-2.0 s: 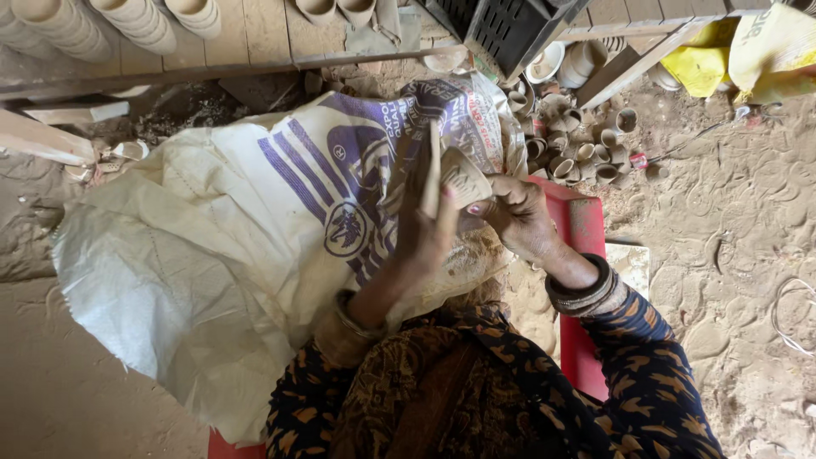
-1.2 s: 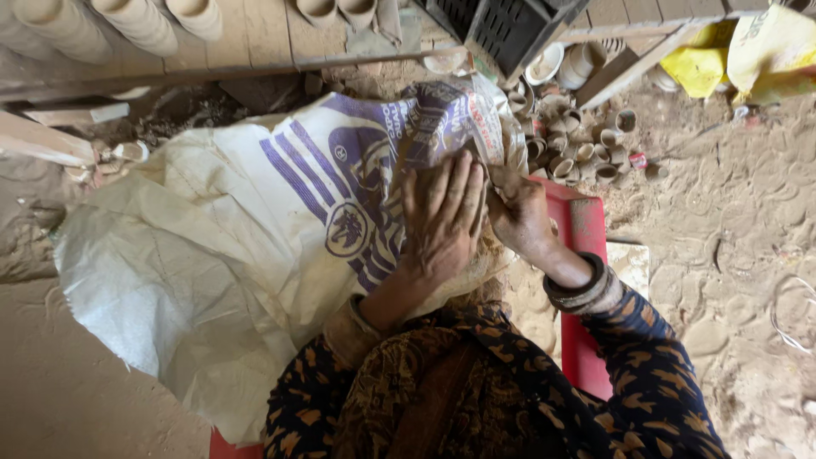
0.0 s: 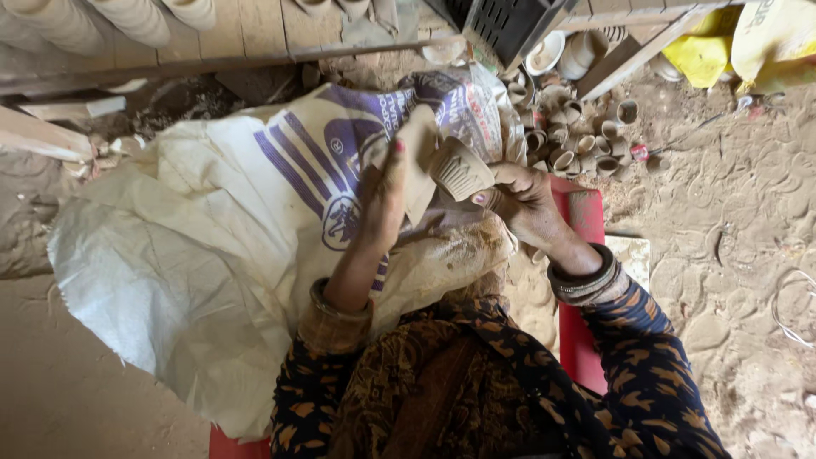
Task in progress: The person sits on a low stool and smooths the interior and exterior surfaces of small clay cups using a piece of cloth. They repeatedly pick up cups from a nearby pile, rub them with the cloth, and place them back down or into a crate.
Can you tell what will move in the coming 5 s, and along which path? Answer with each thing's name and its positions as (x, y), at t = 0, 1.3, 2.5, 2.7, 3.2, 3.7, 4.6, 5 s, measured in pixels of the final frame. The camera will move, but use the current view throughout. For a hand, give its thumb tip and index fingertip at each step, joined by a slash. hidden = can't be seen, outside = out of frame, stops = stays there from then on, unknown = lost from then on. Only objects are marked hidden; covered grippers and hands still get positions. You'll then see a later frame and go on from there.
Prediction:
small ribbed clay cup: (460, 171) (473, 196) hidden hidden (481, 202) (480, 206) (604, 95) (577, 107)
flat beige smoothing cloth: (416, 163) (431, 144) hidden hidden (490, 155) (458, 176) (391, 137) (384, 130)
left hand: (397, 149)/(420, 165) (403, 150)/(434, 126) (514, 179)/(521, 136) (509, 192)/(517, 142) (497, 141)/(523, 129) (477, 149)/(493, 126) (391, 128)/(418, 105) (406, 113)/(421, 109)
right hand: (478, 198)/(471, 182) (466, 229)/(482, 162) (494, 185)/(489, 183) (506, 197)/(493, 198) (489, 209)/(485, 185) (469, 199)/(481, 193) (617, 109)/(596, 79) (527, 133)/(555, 96)

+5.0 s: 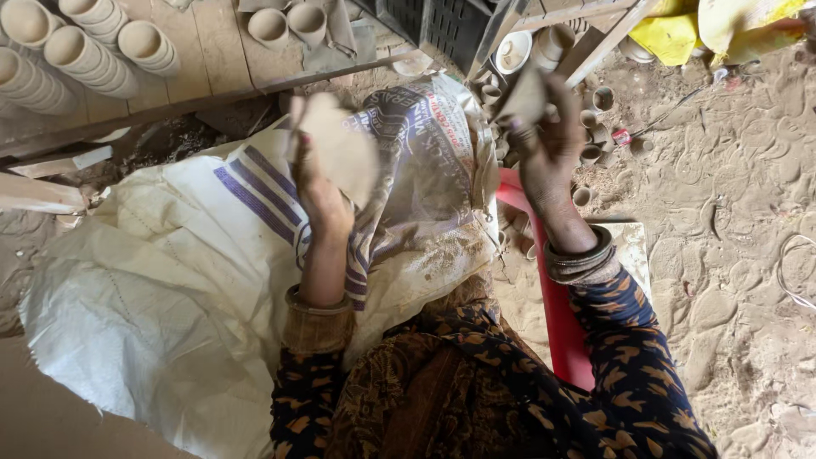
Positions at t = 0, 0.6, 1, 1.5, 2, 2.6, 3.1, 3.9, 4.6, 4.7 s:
small ribbed clay cup: (525, 99) (498, 119) (497, 157) (486, 173) (486, 175) (467, 187) (464, 186) (454, 207) (444, 198) (433, 198)
flat beige smoothing cloth: (342, 149) (359, 152) (366, 157) (388, 172) (460, 202) (434, 196) (441, 215) (452, 242) (430, 187) (411, 163)
left hand: (360, 130)/(376, 122) (390, 181)/(397, 131) (348, 163)/(359, 133) (393, 189)/(384, 159) (475, 219)/(487, 212) (478, 202)/(488, 207) (466, 218)/(462, 199) (459, 249)/(459, 218) (480, 226)/(488, 215) (461, 206)/(472, 185)
right hand: (482, 131)/(502, 91) (473, 154)/(496, 114) (543, 136)/(488, 128) (520, 130)/(475, 142) (521, 170)/(482, 148) (459, 183)/(451, 174) (461, 166)/(453, 156) (486, 178)/(459, 190) (454, 186)/(441, 170) (452, 176)/(436, 179)

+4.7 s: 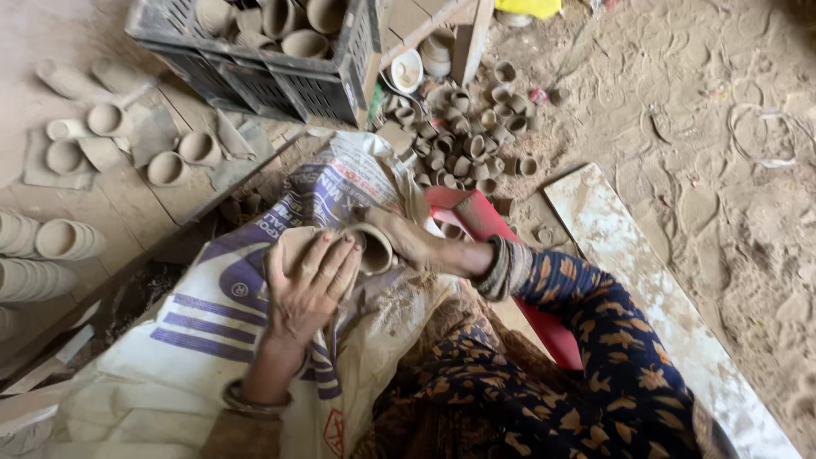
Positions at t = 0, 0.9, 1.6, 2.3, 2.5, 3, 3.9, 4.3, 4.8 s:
small ribbed clay cup: (370, 249) (317, 181) (244, 228) (80, 293) stops
small ribbed clay cup: (199, 149) (199, 149) (199, 149) (199, 149) (199, 149) (199, 149) (239, 167) (256, 173) (307, 191)
flat beige smoothing cloth: (303, 252) hidden (163, 353) (187, 367) (190, 367) (205, 348) (207, 342) (189, 329) (183, 259)
right hand: (365, 230)/(356, 237) (325, 162)/(298, 178) (221, 198)/(211, 216) (88, 297)/(75, 301) (115, 301)/(69, 291) (260, 197)/(241, 171) (260, 160)/(234, 177) (271, 166)/(246, 179) (300, 151)/(264, 191)

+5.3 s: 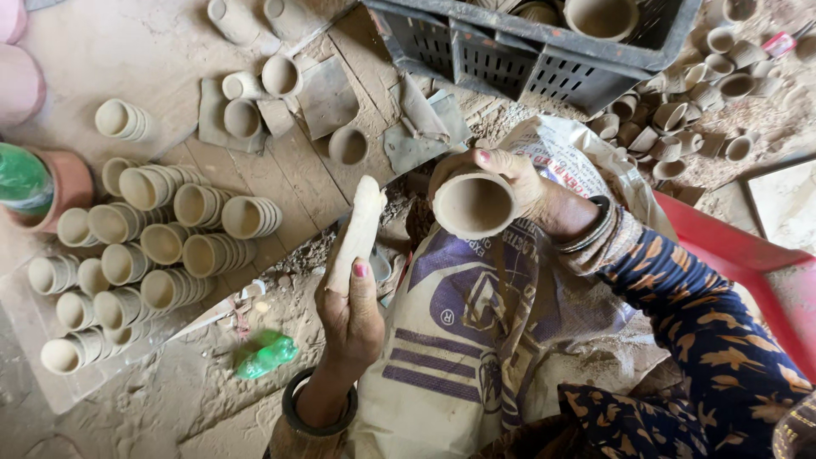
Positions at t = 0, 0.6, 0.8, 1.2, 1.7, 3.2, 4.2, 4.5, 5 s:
small ribbed clay cup: (474, 204) (473, 209) (463, 209) (432, 208) hidden hidden hidden (468, 228) hidden
flat beige smoothing cloth: (358, 236) (431, 248) (451, 240) (385, 199) (450, 264) (465, 284) (463, 270) stops
left hand: (357, 269)/(361, 235) (475, 269)/(461, 225) (519, 260)/(528, 232) (439, 201)/(418, 147) (471, 238)/(447, 198) (532, 300)/(536, 265) (473, 272)/(472, 219) (429, 209)/(435, 157) (449, 237)/(449, 193)
right hand: (482, 152)/(440, 193) (467, 167)/(429, 194) (478, 247)/(440, 213) (429, 210)/(423, 179) (470, 241)/(472, 236) (480, 229)/(475, 230) (464, 217)/(478, 196) (466, 226)/(451, 194) (466, 221)/(468, 204)

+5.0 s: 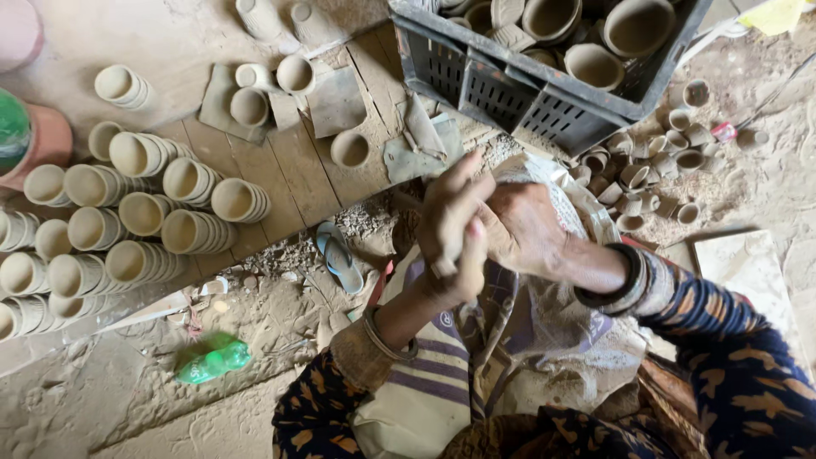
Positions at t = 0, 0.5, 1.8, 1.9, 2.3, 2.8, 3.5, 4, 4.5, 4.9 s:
small ribbed clay cup: hidden hidden hidden hidden (464, 213) (482, 209) (505, 204) (519, 200) (515, 181) (512, 187)
flat beige smoothing cloth: (473, 253) (470, 255) (489, 242) (476, 253) (459, 235) (440, 214) (414, 186) (461, 183) (471, 194) (462, 191)
left hand: (464, 222)/(472, 180) (509, 290)/(520, 237) (494, 237)/(495, 187) (521, 284)/(526, 243) (435, 179)/(467, 156) (475, 195)/(491, 157) (389, 148)/(418, 125) (496, 218)/(501, 189) (475, 210)/(478, 174) (500, 220)/(503, 183)
right hand: (467, 224)/(467, 213) (508, 192)/(500, 212) (489, 236)/(470, 238) (491, 248)/(474, 250) (469, 214)/(460, 190) (472, 226)/(475, 217) (513, 206)/(486, 172) (499, 193)/(506, 167) (533, 169)/(502, 160) (514, 181)/(500, 180)

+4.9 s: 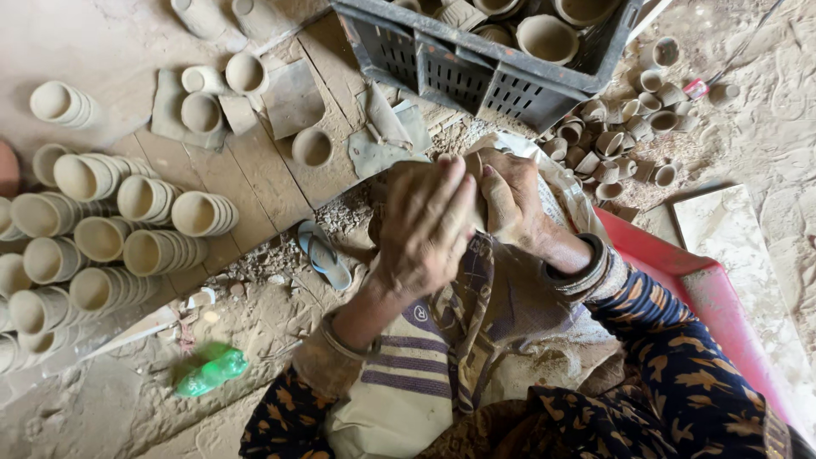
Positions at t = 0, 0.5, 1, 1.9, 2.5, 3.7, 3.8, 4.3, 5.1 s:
small ribbed clay cup: (479, 181) (473, 170) (458, 146) (476, 188) (474, 178) (492, 178) (496, 173) (507, 184) (502, 198)
flat beige smoothing cloth: (427, 191) (445, 212) (420, 186) (431, 170) (432, 164) (434, 179) (437, 182) (456, 196) (456, 194)
left hand: (470, 217)/(468, 180) (411, 186)/(431, 172) (381, 173)/(393, 156) (423, 197)/(450, 180) (411, 190)/(445, 191) (417, 204)/(435, 146) (422, 205)/(444, 148) (455, 224)/(462, 166) (465, 217)/(473, 175)
right hand: (480, 176)/(467, 175) (486, 155)/(471, 136) (459, 183)/(479, 112) (449, 235)/(495, 148) (442, 226)/(480, 152) (546, 158)/(478, 146) (549, 148)/(477, 146) (548, 154)/(486, 149) (520, 203)/(511, 165)

